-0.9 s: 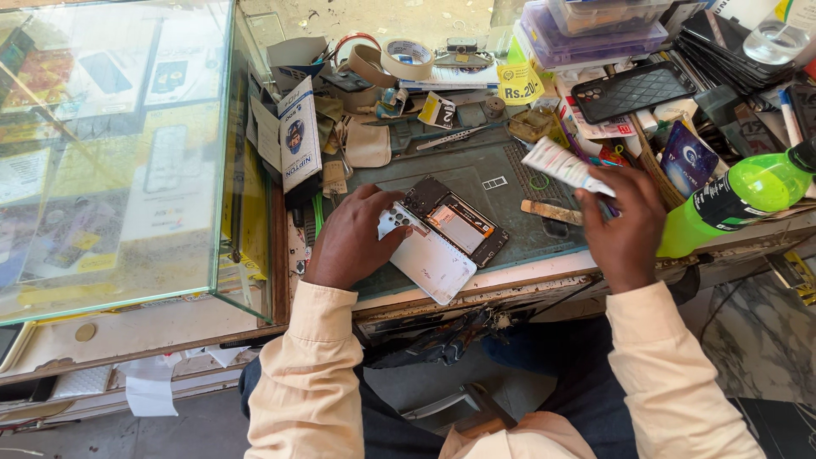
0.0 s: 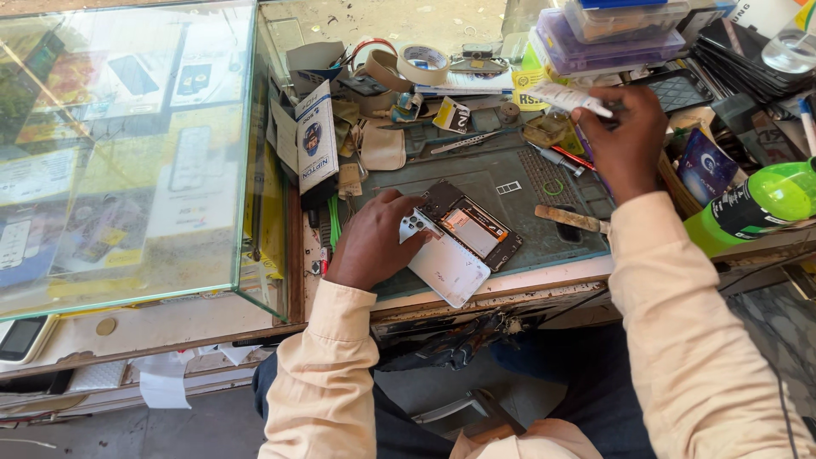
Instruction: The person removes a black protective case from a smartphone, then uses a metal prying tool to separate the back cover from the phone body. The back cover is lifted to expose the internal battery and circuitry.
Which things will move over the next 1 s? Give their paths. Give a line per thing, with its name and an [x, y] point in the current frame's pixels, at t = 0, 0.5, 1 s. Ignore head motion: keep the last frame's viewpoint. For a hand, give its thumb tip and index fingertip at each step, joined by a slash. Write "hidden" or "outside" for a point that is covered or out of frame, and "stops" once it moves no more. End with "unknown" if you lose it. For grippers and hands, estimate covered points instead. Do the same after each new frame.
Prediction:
white glue tube: [569, 98] [552, 96] [547, 101]
right hand: [576, 113]/[594, 97] [572, 107]/[581, 87] [575, 137]/[580, 129]

